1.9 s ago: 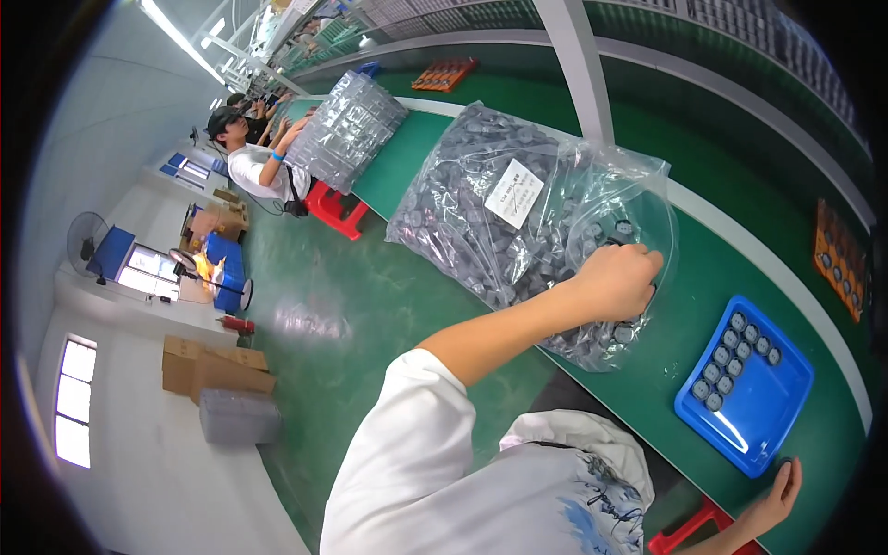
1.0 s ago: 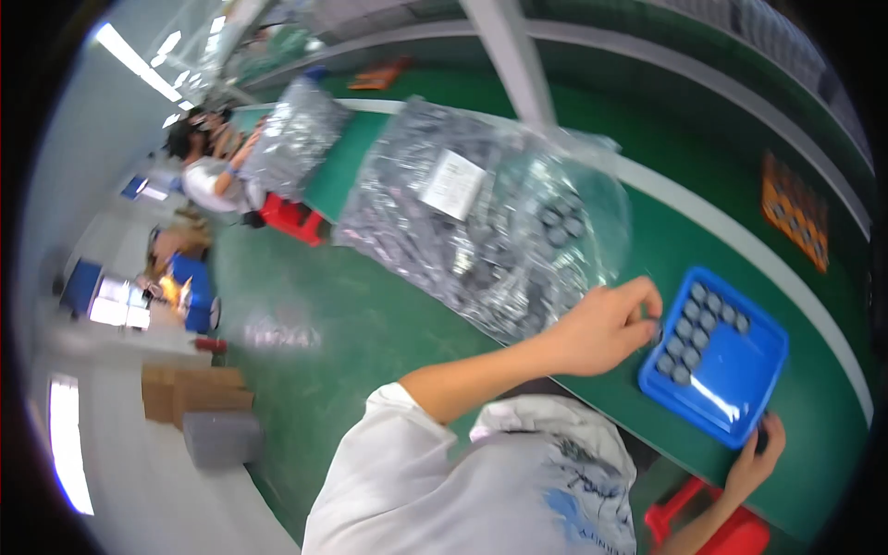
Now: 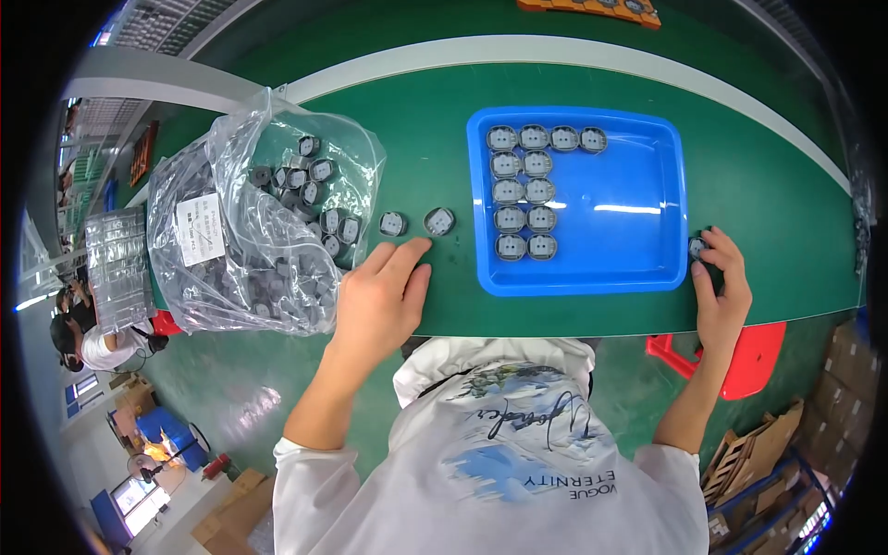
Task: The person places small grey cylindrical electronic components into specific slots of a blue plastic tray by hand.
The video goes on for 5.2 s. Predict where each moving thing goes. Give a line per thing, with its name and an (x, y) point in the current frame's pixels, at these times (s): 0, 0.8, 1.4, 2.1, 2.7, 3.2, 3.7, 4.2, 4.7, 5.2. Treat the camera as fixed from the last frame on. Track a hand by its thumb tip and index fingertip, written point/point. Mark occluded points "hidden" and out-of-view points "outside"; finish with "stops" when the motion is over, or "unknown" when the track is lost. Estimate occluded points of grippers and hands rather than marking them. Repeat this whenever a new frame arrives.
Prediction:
grey cylindrical component: (697, 248) (700, 246) (705, 240) (640, 170) (632, 147) (624, 145) (645, 145) stops
grey cylindrical component: (440, 221) (413, 187) (428, 208) (531, 172) (611, 150) (610, 143) (621, 142) stops
grey cylindrical component: hidden hidden hidden hidden hidden hidden hidden (606, 211) (588, 197) (569, 175)
grey cylindrical component: hidden hidden hidden hidden hidden hidden (612, 269) (667, 213) (639, 207) (619, 207)
left hand: (422, 269)/(423, 243) (413, 241)/(410, 212) (421, 207)/(415, 193) (610, 206)/(604, 204) (602, 166)/(599, 163) (600, 158)/(599, 149) (634, 194)/(620, 160) (597, 205)/(610, 181) (577, 213)/(581, 205) (555, 191)/(564, 174)
right hand: (701, 266)/(703, 254) (703, 263)/(704, 253) (709, 259)/(711, 250) (653, 184)/(654, 178) (647, 157)/(646, 153) (638, 154)/(636, 152) (607, 291)/(615, 245) (672, 233)/(674, 201) (653, 222)/(650, 197) (620, 214)/(622, 203)

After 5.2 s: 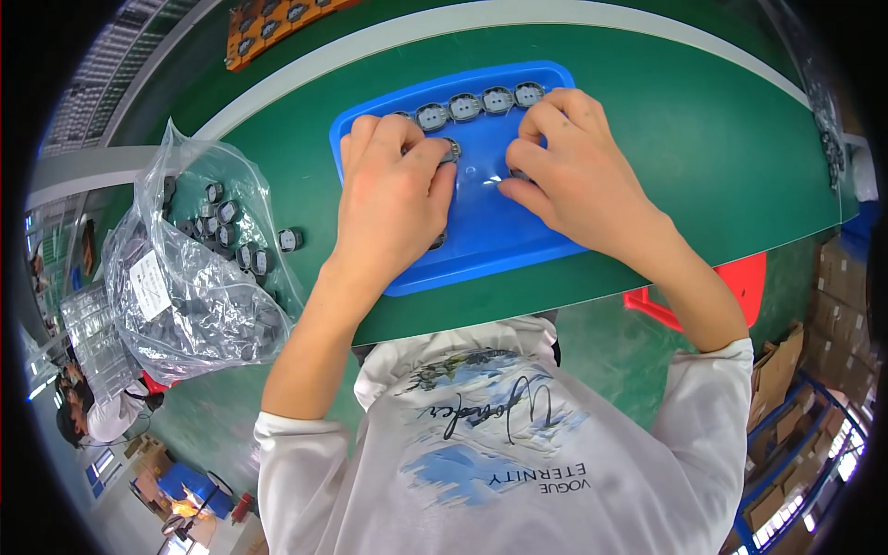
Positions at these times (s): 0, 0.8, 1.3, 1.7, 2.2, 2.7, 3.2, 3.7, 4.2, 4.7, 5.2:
grey cylindrical component: (290, 239) (290, 239) (290, 239) (393, 164) (556, 85) (641, 151) (617, 155) (544, 151) (543, 132) (548, 132) (537, 125)
grey cylindrical component: (519, 171) (475, 136) stops
grey cylindrical component: hidden hidden hidden hidden hidden (309, 230) (391, 204) (514, 176) (514, 138) (516, 142) (511, 130)
left hand: (444, 171)/(447, 151) (446, 159)/(444, 143) (293, 214)/(279, 186) (262, 268)/(253, 244) (311, 239)/(295, 232) (325, 247)/(316, 236) (310, 257)/(301, 247) (495, 202)/(505, 189) (501, 167)/(511, 154) (506, 160)/(506, 146) (497, 150)/(499, 141)
right hand: (523, 177)/(521, 165) (500, 147)/(491, 139) (492, 146)/(480, 125) (313, 237)/(304, 225) (584, 103)/(580, 82) (651, 159)/(649, 146) (633, 172)/(630, 157) (563, 165)/(554, 157) (555, 147)/(550, 140) (559, 144)/(554, 138) (550, 139)/(543, 133)

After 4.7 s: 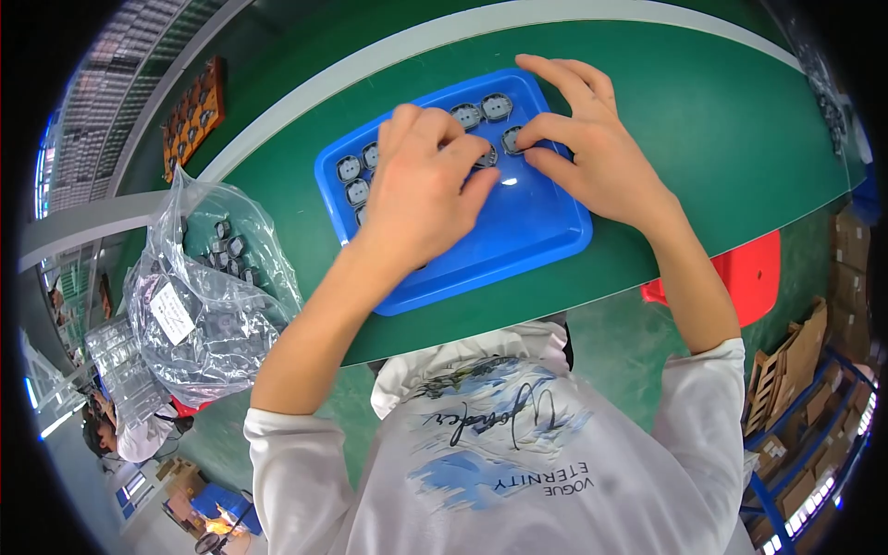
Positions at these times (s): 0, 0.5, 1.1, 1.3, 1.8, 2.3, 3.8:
grey cylindrical component: (515, 140) (503, 135) (510, 128) (499, 131) stops
grey cylindrical component: (484, 155) (478, 144) (481, 137) (467, 143) stops
left hand: (482, 173)/(479, 160) (473, 164)/(472, 155) (466, 159)/(465, 146) (351, 193)/(340, 175) (279, 248)/(225, 218) (252, 224)/(240, 212) (241, 267)/(237, 254)
right hand: (535, 149)/(529, 143) (525, 144)/(517, 140) (528, 142)/(513, 125) (544, 132)/(531, 112) (629, 93)/(618, 79) (624, 87)/(614, 74) (379, 312)/(346, 356)

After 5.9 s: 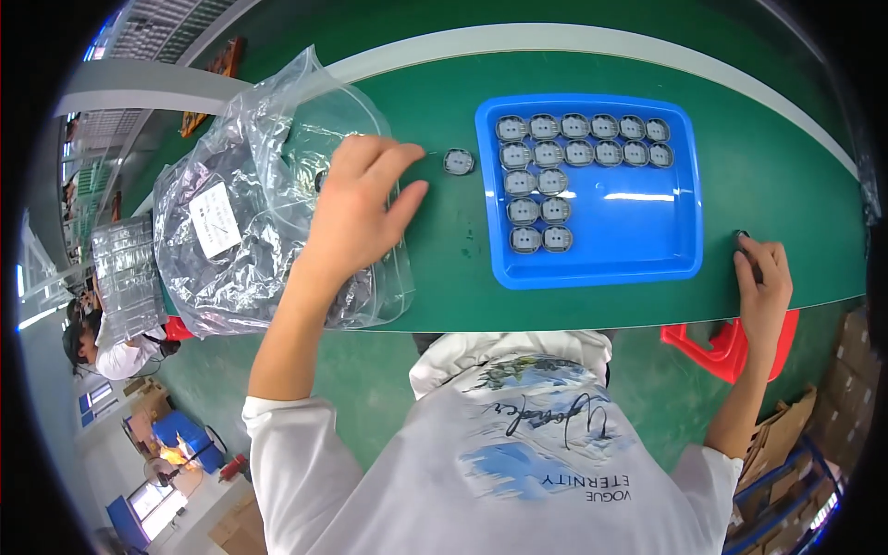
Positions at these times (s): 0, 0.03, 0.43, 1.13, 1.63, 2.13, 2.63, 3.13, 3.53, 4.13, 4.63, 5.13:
grey cylindrical component: (458, 162) (458, 162) (476, 157) (581, 188) (580, 180) (584, 173) (583, 182) stops
grey cylindrical component: (742, 239) (742, 240) (748, 227) (625, 194) (610, 186) stops
grey cylindrical component: hidden hidden hidden hidden hidden hidden (692, 229) hidden hidden hidden hidden (611, 224)
grey cylindrical component: hidden hidden hidden hidden hidden hidden hidden hidden hidden hidden (729, 220) (697, 241)
left hand: (413, 188)/(419, 157) (421, 188)/(428, 159) (470, 183)/(478, 169) (575, 206)/(574, 202) (570, 198)/(570, 196) (575, 194)/(575, 184) (683, 265)/(676, 214) (629, 256)/(629, 241) (646, 268)/(642, 257) (629, 255)/(623, 242) (599, 251)/(600, 238) (589, 242)/(607, 225)
right hand: (743, 255)/(745, 241) (741, 252)/(743, 240) (745, 241)/(748, 236) (633, 214)/(635, 202) (616, 202)/(618, 197) (618, 190)/(619, 182) (723, 200)/(712, 162) (754, 235)/(743, 192) (779, 258)/(773, 220) (737, 208)/(738, 205) (726, 226)/(735, 213) (692, 258)/(700, 233)

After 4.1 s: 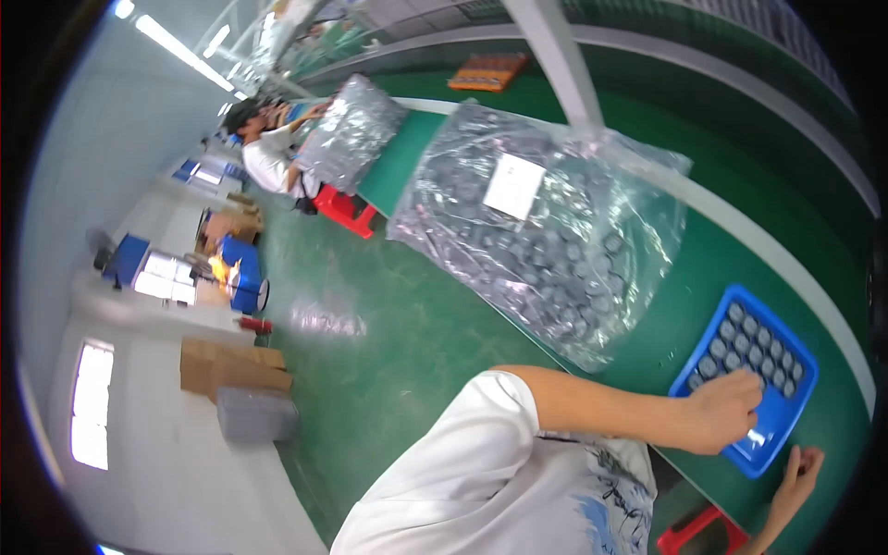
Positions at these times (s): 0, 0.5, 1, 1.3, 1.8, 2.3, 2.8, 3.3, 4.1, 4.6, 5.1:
grey cylindrical component: hidden hidden (737, 403) (742, 406) (764, 389) (764, 380) stops
grey cylindrical component: hidden (793, 451) (769, 450) (787, 439) (775, 402) (776, 390) stops
grey cylindrical component: hidden hidden hidden hidden hidden hidden (807, 462) (726, 455) (733, 390) (734, 380) (734, 381)
grey cylindrical component: hidden hidden hidden hidden hidden hidden hidden hidden (787, 449) (795, 438) (742, 391)
left hand: (729, 433)/(732, 421) (715, 418)/(722, 409) (716, 407)/(734, 402) (722, 409)/(736, 408) (747, 396)/(751, 394) (748, 385)/(756, 384) (717, 410)/(735, 393) (698, 459)/(728, 438) (716, 402)/(723, 393) (718, 388)/(724, 383) (720, 388)/(722, 383)
right hand: (801, 449)/(802, 449) (788, 457)/(798, 451) (756, 463)/(772, 448) (771, 457)/(779, 451) (770, 417)/(773, 416) (770, 408)/(773, 408) (832, 466)/(820, 440) (718, 481)/(743, 414) (790, 455)/(812, 439) (789, 451)/(796, 443) (738, 408)/(742, 401)

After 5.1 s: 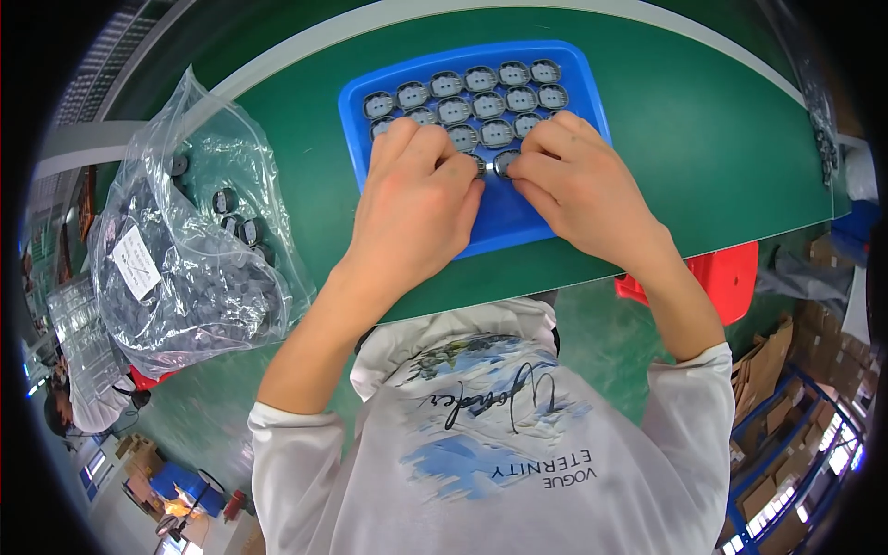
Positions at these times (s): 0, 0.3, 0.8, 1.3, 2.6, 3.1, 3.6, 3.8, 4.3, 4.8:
grey cylindrical component: hidden hidden hidden hidden (326, 231) (308, 230) (293, 233) (429, 217) (537, 169) (532, 151)
grey cylindrical component: hidden hidden hidden hidden (629, 159) (624, 160) (635, 162) (586, 184) (563, 161) (553, 150)
left hand: (473, 187)/(467, 182) (472, 186)/(466, 178) (302, 208)/(286, 183) (257, 251)/(246, 229) (325, 253)/(321, 234) (310, 241)/(301, 229) (301, 245)/(296, 234) (404, 249)/(411, 236) (528, 189)/(524, 191) (523, 172)/(532, 159)
right hand: (523, 183)/(519, 172) (517, 181)/(511, 169) (534, 172)/(525, 152) (282, 225)/(217, 215) (634, 186)/(635, 165) (626, 175)/(628, 163) (643, 184)/(645, 170) (609, 200)/(606, 187) (579, 175)/(578, 169) (568, 167)/(566, 158)

